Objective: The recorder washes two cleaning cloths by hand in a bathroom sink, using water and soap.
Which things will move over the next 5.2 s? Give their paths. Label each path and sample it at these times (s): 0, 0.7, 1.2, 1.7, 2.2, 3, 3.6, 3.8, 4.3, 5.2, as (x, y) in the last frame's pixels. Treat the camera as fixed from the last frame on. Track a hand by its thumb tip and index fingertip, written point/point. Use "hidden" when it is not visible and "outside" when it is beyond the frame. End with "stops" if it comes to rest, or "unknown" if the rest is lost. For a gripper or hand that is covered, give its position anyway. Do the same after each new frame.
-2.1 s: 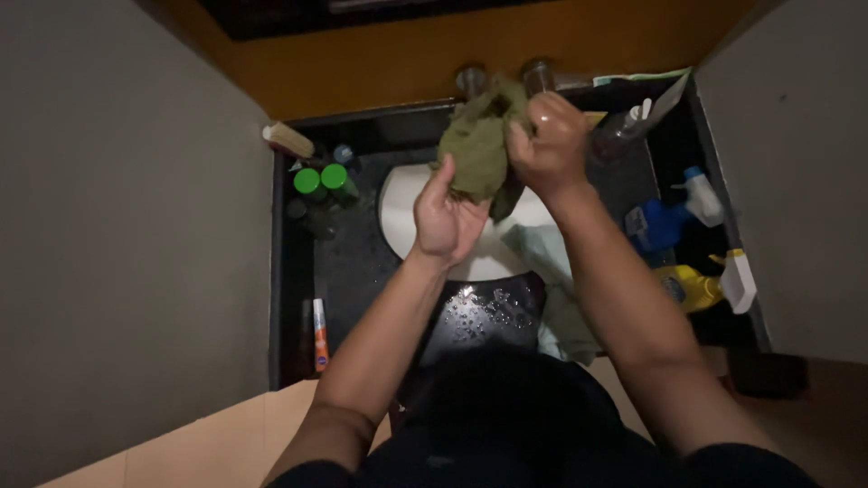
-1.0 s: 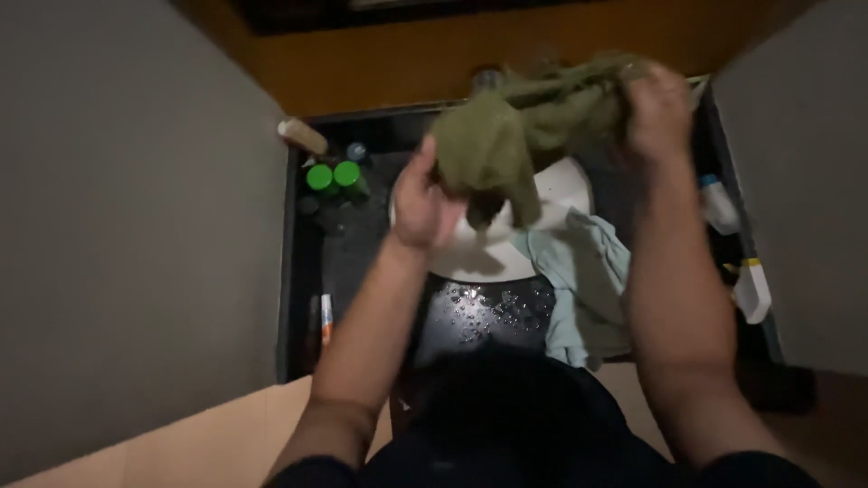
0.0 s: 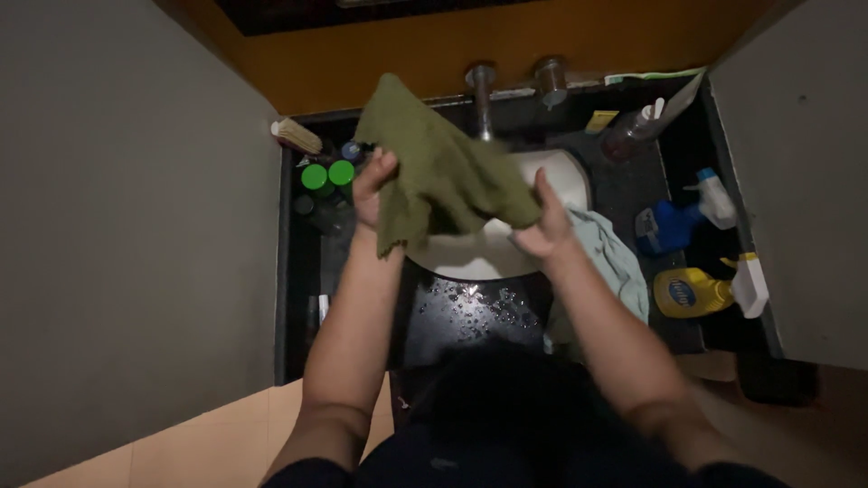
olive green cloth: (437, 169) (468, 186) (491, 162) (494, 159) (472, 151) (491, 124) (499, 122) (479, 146) (509, 123) (531, 161)
left hand: (383, 157)/(407, 118) (323, 202)/(379, 163) (368, 201)/(418, 156) (415, 197)/(426, 138) (432, 151)/(473, 127) (466, 158)/(472, 119) (473, 166)/(483, 128) (466, 156)/(479, 121) (482, 170)/(495, 142) (464, 172)/(451, 135)
right hand: (542, 168)/(499, 169) (595, 148)/(548, 122) (591, 104)/(540, 81) (555, 144)/(536, 115) (462, 222)/(452, 192) (480, 146)/(468, 138) (486, 152)/(480, 119) (493, 157)/(485, 139) (521, 138)/(503, 107) (630, 124)/(599, 109)

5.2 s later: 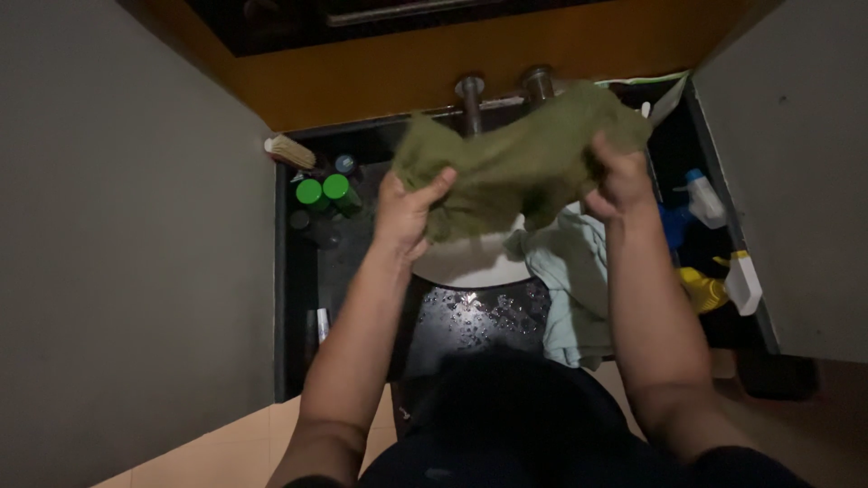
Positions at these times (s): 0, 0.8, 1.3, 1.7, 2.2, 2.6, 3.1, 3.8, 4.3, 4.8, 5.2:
olive green cloth: (518, 165) (533, 213) (544, 212) (510, 229) (517, 227) (522, 216) (493, 193) (494, 179) (490, 180) (473, 171) (456, 165)
left hand: (452, 179)/(439, 144) (516, 248)/(512, 235) (527, 230)/(515, 232) (521, 211)/(516, 213) (517, 206)/(511, 210) (497, 193)/(510, 188) (479, 164)/(505, 149) (489, 182)/(512, 165) (466, 169)/(476, 150) (416, 178)/(420, 184) (448, 176)/(466, 158)
right hand: (612, 126)/(582, 112) (549, 181)/(548, 171) (580, 171)/(569, 171) (677, 103)/(650, 122) (660, 105)/(645, 117) (665, 106)/(636, 132) (487, 177)/(493, 123) (506, 151)/(514, 105) (519, 154)/(504, 133) (519, 173)/(513, 146) (449, 151)/(448, 150)

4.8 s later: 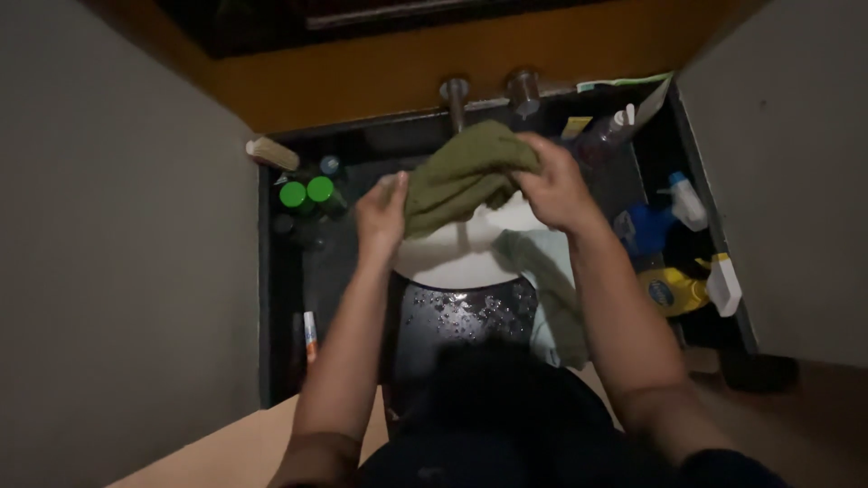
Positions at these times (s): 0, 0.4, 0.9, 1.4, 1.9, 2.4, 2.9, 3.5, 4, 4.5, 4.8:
olive green cloth: (464, 172) (446, 167) (421, 155) (428, 179) (437, 250) (432, 260) (454, 263) (478, 246) (480, 255) (468, 249) (460, 236)
metal tap handle: (523, 92) (523, 92) (523, 92) (523, 92) (523, 92) (534, 99) (535, 108) stops
left hand: (407, 179)/(410, 185) (438, 179)/(456, 159) (424, 150)/(431, 134) (388, 138)/(426, 148) (403, 215)/(423, 213) (406, 233)/(426, 234) (434, 237)/(449, 237) (460, 217)/(476, 218) (482, 226)/(468, 233) (458, 249)/(448, 251) (476, 253)/(449, 211)
right hand: (510, 174)/(503, 147) (439, 153)/(438, 151) (447, 169)/(449, 151) (450, 187)/(429, 181) (458, 241)/(461, 250) (528, 118)/(547, 113) (556, 107)/(539, 108) (492, 218)/(471, 234) (493, 245)/(495, 249) (484, 229)/(480, 222) (471, 224)/(469, 218)

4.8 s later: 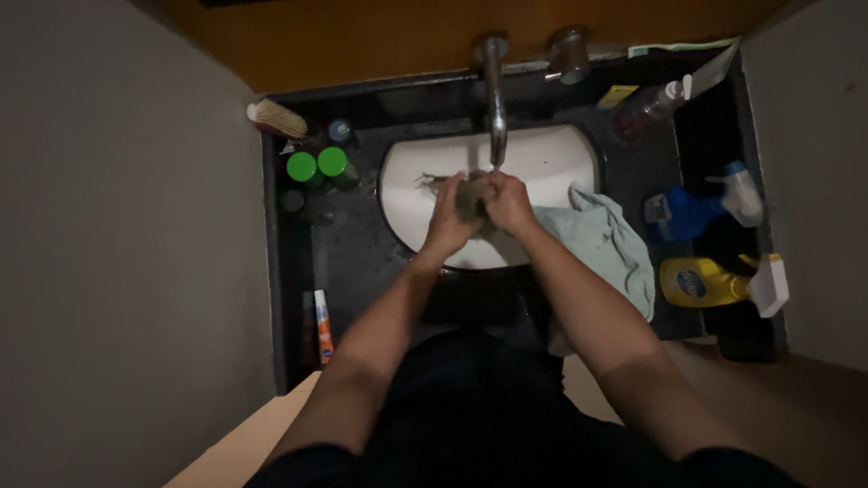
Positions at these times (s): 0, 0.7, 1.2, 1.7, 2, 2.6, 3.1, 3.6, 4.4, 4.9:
olive green cloth: (469, 199) (491, 208) (513, 188) (503, 202) (490, 206) (431, 179) (497, 198) (485, 184) (495, 203) (498, 242)
left hand: (484, 219)/(459, 171) (477, 209)/(467, 204) (488, 210)/(490, 189) (504, 198)/(499, 178) (480, 189)/(482, 180) (441, 208)/(449, 165) (496, 217)/(505, 202) (472, 180)/(512, 185) (488, 177)/(503, 179) (489, 208)/(495, 217)
right hand: (482, 187)/(480, 179) (513, 184)/(513, 181) (535, 169)/(551, 160) (523, 179)/(534, 178) (495, 219)/(501, 208) (472, 228)/(434, 253) (498, 173)/(478, 175) (483, 169)/(477, 180) (491, 220)/(493, 226) (505, 281)/(505, 289)

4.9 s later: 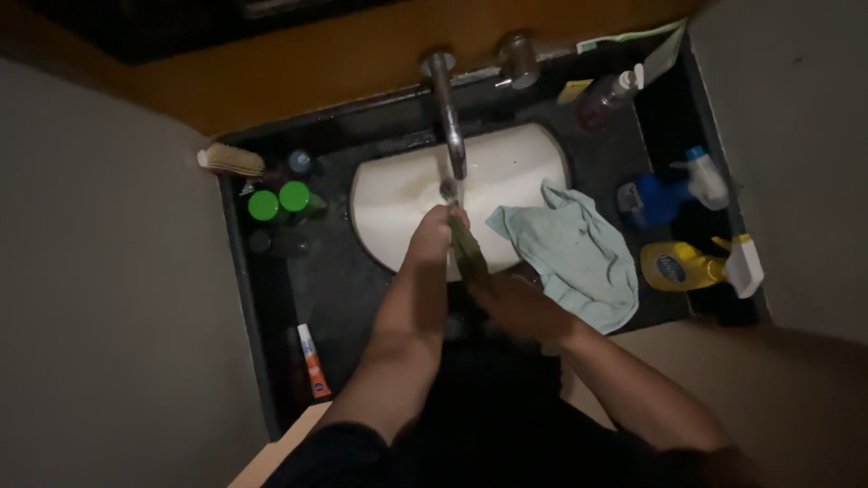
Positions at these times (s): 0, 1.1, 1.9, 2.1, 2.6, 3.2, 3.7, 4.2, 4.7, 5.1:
olive green cloth: (468, 252) (453, 194) (451, 193) (450, 202) (452, 195) (450, 192) (447, 190) (476, 220) (473, 234) (474, 253)
left hand: (456, 217)/(464, 225) (427, 201)/(450, 211) (423, 189)/(462, 197) (432, 184)/(470, 200) (440, 180)/(467, 215) (425, 175)/(469, 190) (466, 185)/(486, 206) (478, 193)/(485, 193) (470, 186)/(475, 189) (446, 193)/(454, 200)
right hand: (477, 293)/(479, 299) (451, 176)/(444, 176) (441, 185)/(436, 193) (447, 181)/(448, 205) (444, 185)/(443, 197) (442, 200)/(439, 189) (450, 206)/(451, 217) (461, 235)/(465, 222) (476, 288)/(476, 288) (485, 277)/(489, 290)

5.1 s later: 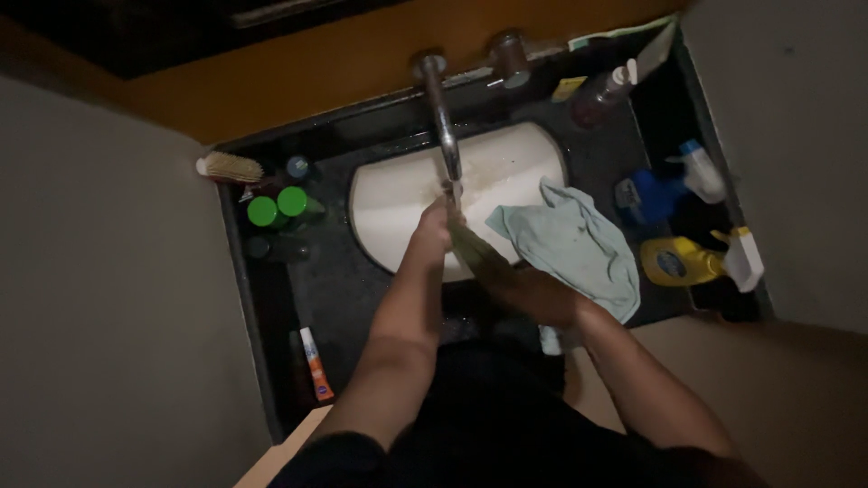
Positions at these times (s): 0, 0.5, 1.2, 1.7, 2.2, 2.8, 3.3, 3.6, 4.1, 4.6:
olive green cloth: (477, 253) (488, 255) (469, 192) (476, 180) (455, 166) (449, 168) (445, 166) (456, 180) stops
light blue cloth: (576, 249) (576, 249) (576, 249) (576, 249) (576, 249) (576, 249) (570, 242) (560, 256) (487, 224) (473, 223)
left hand: (448, 193)/(457, 200) (467, 218)/(469, 210) (433, 183)/(430, 183) (464, 207)/(460, 188) (446, 157)/(440, 160) (462, 169)/(448, 149) (473, 210)/(457, 188) (503, 243)/(498, 244) (432, 210)/(445, 213) (404, 212)/(412, 205)
right hand: (488, 278)/(492, 290) (513, 293)/(530, 309) (505, 205)/(512, 196) (509, 187)/(512, 191) (483, 180)/(492, 181) (469, 207)/(468, 195) (560, 210)/(576, 184) (567, 230)/(586, 227) (515, 192)/(511, 191) (528, 189)/(514, 186)

